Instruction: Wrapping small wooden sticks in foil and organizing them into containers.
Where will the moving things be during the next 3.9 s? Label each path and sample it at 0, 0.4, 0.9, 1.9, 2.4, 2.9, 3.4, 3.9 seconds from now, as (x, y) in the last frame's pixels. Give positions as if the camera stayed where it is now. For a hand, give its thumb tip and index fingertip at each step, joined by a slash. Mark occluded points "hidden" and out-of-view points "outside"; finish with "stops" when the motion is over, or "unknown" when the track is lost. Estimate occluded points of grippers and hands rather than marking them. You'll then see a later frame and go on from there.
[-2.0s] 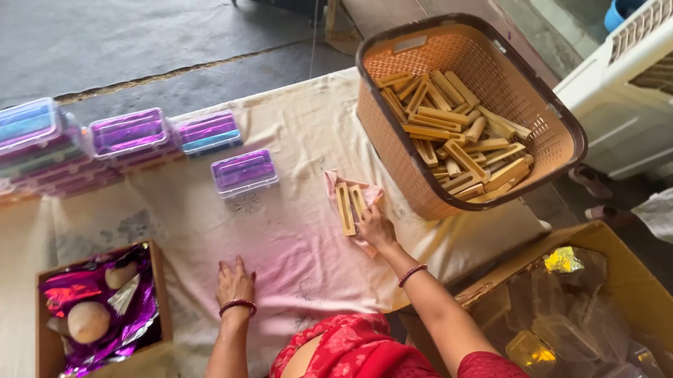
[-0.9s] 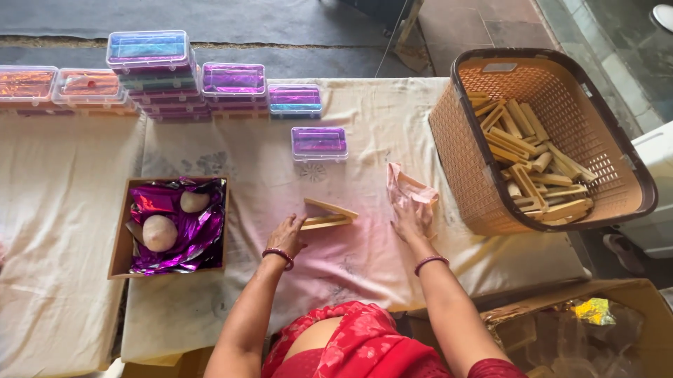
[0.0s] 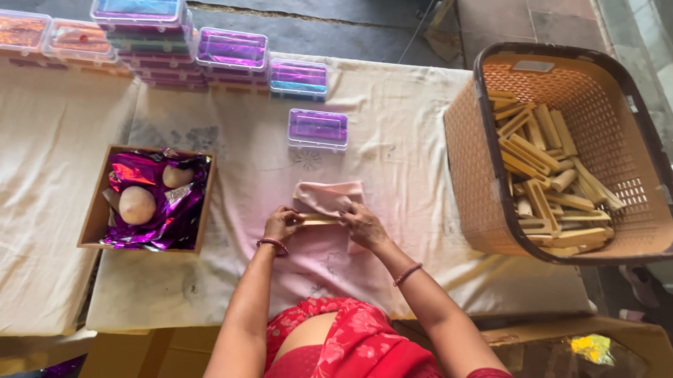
pink wiping cloth: (330, 197) (311, 200) (341, 199) (350, 199) (350, 200) (337, 193) (350, 174) (353, 169)
slotted wooden stick: (320, 219) (321, 221) (324, 222) (323, 222) (321, 218) (323, 209) (326, 201) (324, 198)
slotted wooden stick: (313, 197) (313, 197) (313, 197) (313, 197) (313, 197) (318, 193) (322, 189) (319, 184)
left hand: (304, 226)/(303, 219) (305, 224)/(294, 209) (306, 231)/(304, 213) (306, 233)/(304, 216) (306, 229)/(302, 213) (315, 213)/(306, 188) (316, 212)/(309, 186) (310, 208)/(302, 184)
right hand: (342, 222)/(338, 216) (302, 225)/(300, 215) (350, 220)/(353, 210) (346, 211)/(343, 208) (338, 222)/(340, 210) (317, 203)/(317, 187) (351, 196)/(338, 178) (332, 183)/(336, 162)

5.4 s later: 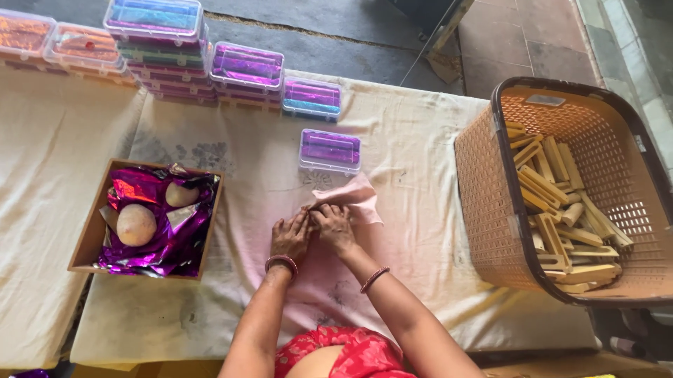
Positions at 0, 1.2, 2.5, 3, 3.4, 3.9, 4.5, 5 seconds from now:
pink wiping cloth: (353, 197) (359, 200) (354, 201) (342, 209) (366, 201) (356, 195) (327, 207) (358, 203)
slotted wooden stick: hidden (319, 222) (320, 222) (327, 223) (332, 224) (324, 226) (326, 224) (328, 222)
slotted wooden stick: hidden (317, 210) (314, 208) (319, 207) (324, 206) (322, 217) (325, 218) (328, 219)
left hand: (309, 229)/(306, 213) (309, 230)/(307, 212) (305, 229)/(301, 208) (303, 229)/(302, 211) (312, 233)/(309, 214) (312, 232)/(305, 228) (307, 234)/(303, 227) (310, 233)/(308, 216)
right hand: (319, 217)/(315, 210) (324, 213)/(323, 211) (347, 224)/(336, 218) (317, 226)/(314, 224) (359, 210)/(359, 211) (340, 209)/(338, 203) (312, 237)/(304, 215) (357, 219)/(354, 202)

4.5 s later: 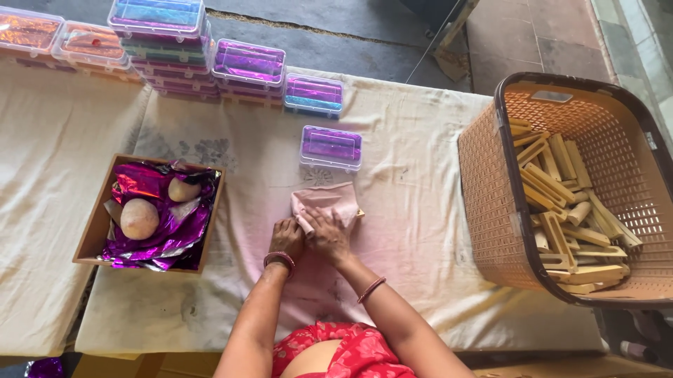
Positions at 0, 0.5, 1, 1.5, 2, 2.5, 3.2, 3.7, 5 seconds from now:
pink wiping cloth: (326, 204) (357, 200) (329, 201) (341, 196) (316, 219) (333, 206) (336, 202) (319, 208) (338, 229)
slotted wooden stick: (325, 221) (327, 219) (316, 228) (326, 222) (335, 216) (316, 238) (313, 226) (304, 241) (321, 240)
slotted wooden stick: (324, 214) (326, 215) (331, 215) (336, 216) (339, 216) (331, 221) (318, 228) hidden hidden
left hand: (306, 231)/(302, 224) (309, 230)/(307, 212) (303, 231)/(307, 216) (323, 225)/(325, 209) (316, 223)/(324, 221) (315, 222)/(322, 227) (310, 222)/(311, 218) (302, 229)/(311, 234) (322, 234)/(326, 226)
right hand: (311, 233)/(303, 211) (356, 216)/(353, 199) (315, 233)/(314, 209) (333, 218)/(330, 208) (315, 255)/(314, 232) (313, 240)/(324, 209) (333, 216)/(331, 209) (311, 228)/(308, 208) (332, 245)/(335, 221)

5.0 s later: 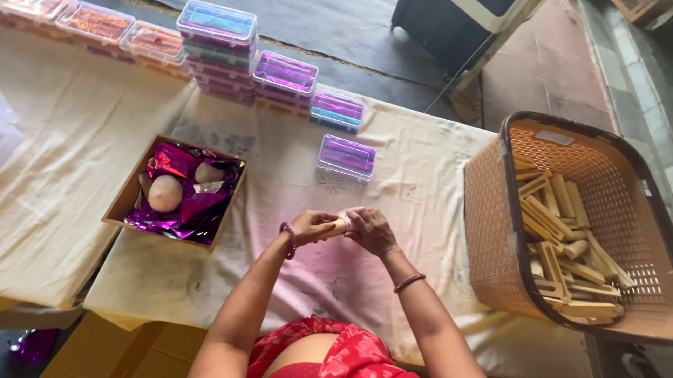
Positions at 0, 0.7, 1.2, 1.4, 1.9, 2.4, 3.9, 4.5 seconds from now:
pink wiping cloth: (350, 218) (345, 191) (335, 211) (324, 233) (357, 191) (327, 217) (332, 223) (342, 213)
slotted wooden stick: (332, 228) (334, 188) (346, 186) (339, 186) (350, 224) (328, 186) (350, 194) (330, 187)
slotted wooden stick: hidden (341, 181) hidden hidden hidden hidden (358, 193) hidden
left hand: (334, 223)/(338, 217) (327, 190)/(341, 182) (338, 190)/(348, 183) (329, 189)/(337, 182) (358, 211)/(361, 197) (327, 186)/(317, 168) (342, 198)/(356, 202) (327, 193)/(337, 190)
right hand: (342, 234)/(348, 211) (324, 221)/(334, 193) (349, 200)/(361, 178) (329, 230)/(335, 205) (370, 178)/(357, 178) (332, 229)/(340, 208) (334, 228)/(346, 203) (334, 230)/(336, 211)

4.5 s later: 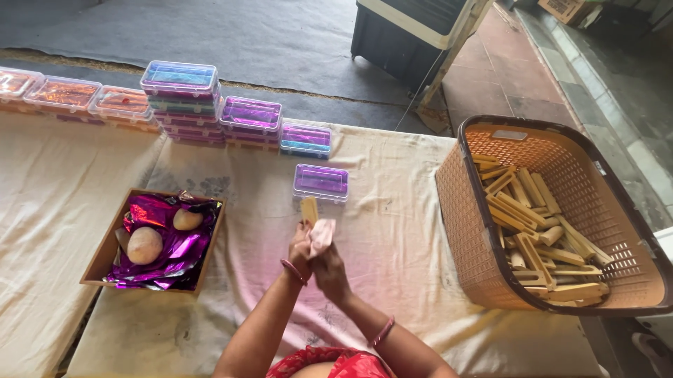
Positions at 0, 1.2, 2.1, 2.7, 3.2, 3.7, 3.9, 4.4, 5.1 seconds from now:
pink wiping cloth: (322, 236) (323, 234) (345, 228) (328, 232) (363, 227) (331, 240) (335, 237) (332, 238) (325, 238)
slotted wooden stick: (309, 213) hidden (317, 243) (325, 243) (333, 243) (344, 232) stops
left hand: (306, 219)/(316, 215) (306, 254)/(304, 241) (308, 254)/(301, 226) (305, 255)/(298, 226) (315, 253)/(316, 234) (323, 245)/(331, 244) (318, 250)/(329, 251) (316, 247)/(325, 249) (315, 248)/(323, 249)
right hand: (316, 254)/(316, 235) (312, 255)/(303, 237) (328, 244)/(330, 229) (318, 251)/(312, 230) (350, 246)/(347, 224) (335, 254)/(329, 238) (320, 261)/(319, 237) (313, 261)/(312, 238) (306, 266)/(311, 239)

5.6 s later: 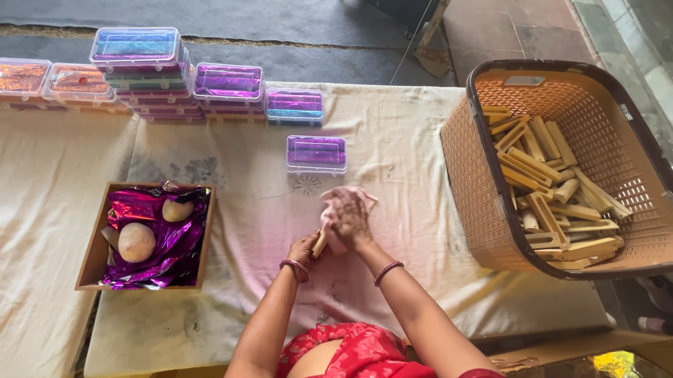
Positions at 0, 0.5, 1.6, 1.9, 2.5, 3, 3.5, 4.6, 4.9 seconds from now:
pink wiping cloth: (345, 210) (330, 218) (346, 201) (337, 200) (354, 204) (347, 205) (324, 222) (353, 226) (356, 211)
slotted wooden stick: (320, 243) hidden (324, 236) (315, 226) (317, 230) (313, 234) hidden (331, 240) (348, 227)
left hand: (316, 232)/(321, 234) (311, 236)/(321, 233) (313, 235)/(319, 234) (314, 233)/(308, 215) (312, 238)/(298, 219) (311, 244)/(298, 215) (307, 239)/(294, 214) (324, 244)/(324, 225) (344, 237)/(344, 221)
right hand: (328, 215)/(331, 195) (308, 240)/(306, 218) (329, 200)/(334, 204) (333, 201)/(332, 199) (335, 219)/(335, 206) (320, 229)/(322, 217) (308, 225)/(306, 217) (343, 245)/(333, 228) (358, 196)/(353, 199)

